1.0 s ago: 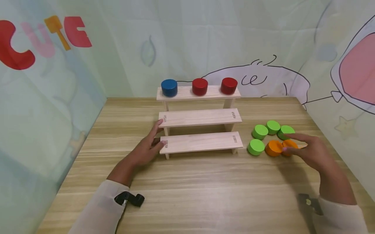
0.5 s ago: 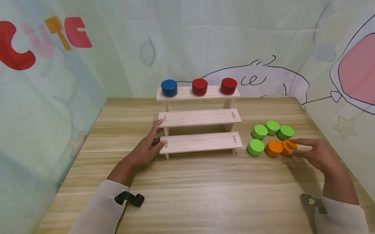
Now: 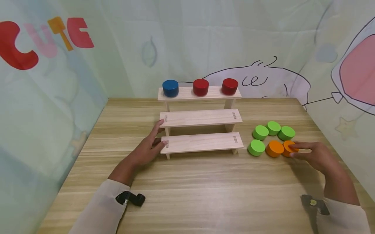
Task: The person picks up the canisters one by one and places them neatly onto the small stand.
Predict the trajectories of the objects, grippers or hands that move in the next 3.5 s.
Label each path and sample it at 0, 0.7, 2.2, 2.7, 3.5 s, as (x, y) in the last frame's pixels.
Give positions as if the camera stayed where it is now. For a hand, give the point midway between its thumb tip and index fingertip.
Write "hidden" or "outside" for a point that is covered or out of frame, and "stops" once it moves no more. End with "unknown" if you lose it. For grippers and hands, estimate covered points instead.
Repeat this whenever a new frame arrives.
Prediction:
orange round canister: (290, 149) (289, 149) (287, 117) (267, 106) (215, 98)
right hand: (282, 149) (283, 149) (278, 120) (260, 108) (209, 101)

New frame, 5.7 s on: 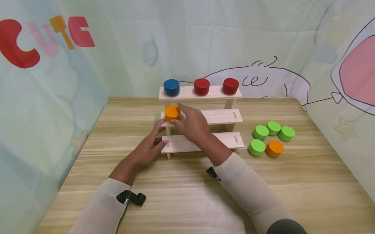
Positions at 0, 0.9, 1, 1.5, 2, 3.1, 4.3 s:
right hand: (168, 113) (192, 121) (196, 122) (221, 129) (243, 133) (263, 147) (265, 149)

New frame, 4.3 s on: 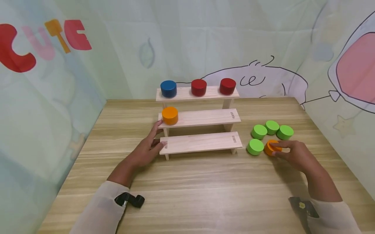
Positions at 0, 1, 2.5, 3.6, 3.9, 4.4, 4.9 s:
orange round canister: (272, 148) (277, 140) (243, 118) (213, 93) (210, 93) (201, 107) (201, 111)
right hand: (264, 148) (267, 140) (232, 119) (204, 95) (200, 95) (191, 108) (191, 112)

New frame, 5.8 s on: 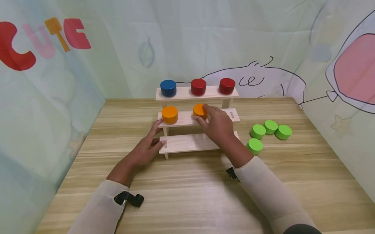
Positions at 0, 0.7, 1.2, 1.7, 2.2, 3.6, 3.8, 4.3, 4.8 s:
green round canister: (255, 146) (255, 146) (255, 146) (255, 146) (255, 146) (255, 145) (255, 146) (256, 144) (257, 135)
right hand: (192, 111) (203, 117) (220, 121) (237, 127) (241, 133) (245, 147) (245, 147) (246, 144) (249, 134)

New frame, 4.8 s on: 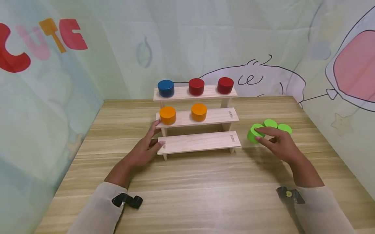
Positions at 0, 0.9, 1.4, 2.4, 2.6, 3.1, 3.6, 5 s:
green round canister: (255, 135) (261, 125) (256, 124) (238, 106) (234, 107) (231, 109) stops
right hand: (248, 134) (252, 128) (247, 127) (231, 106) (227, 104) (222, 107) (220, 109) (240, 110)

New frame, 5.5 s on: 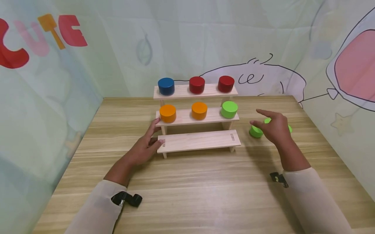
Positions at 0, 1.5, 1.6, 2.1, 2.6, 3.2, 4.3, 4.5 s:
green round canister: (256, 131) (256, 130) (256, 130) (257, 130) (257, 130) (258, 124) (260, 110) (256, 107)
right hand: (246, 116) (246, 130) (246, 130) (246, 130) (245, 129) (247, 123) (249, 108) (245, 106)

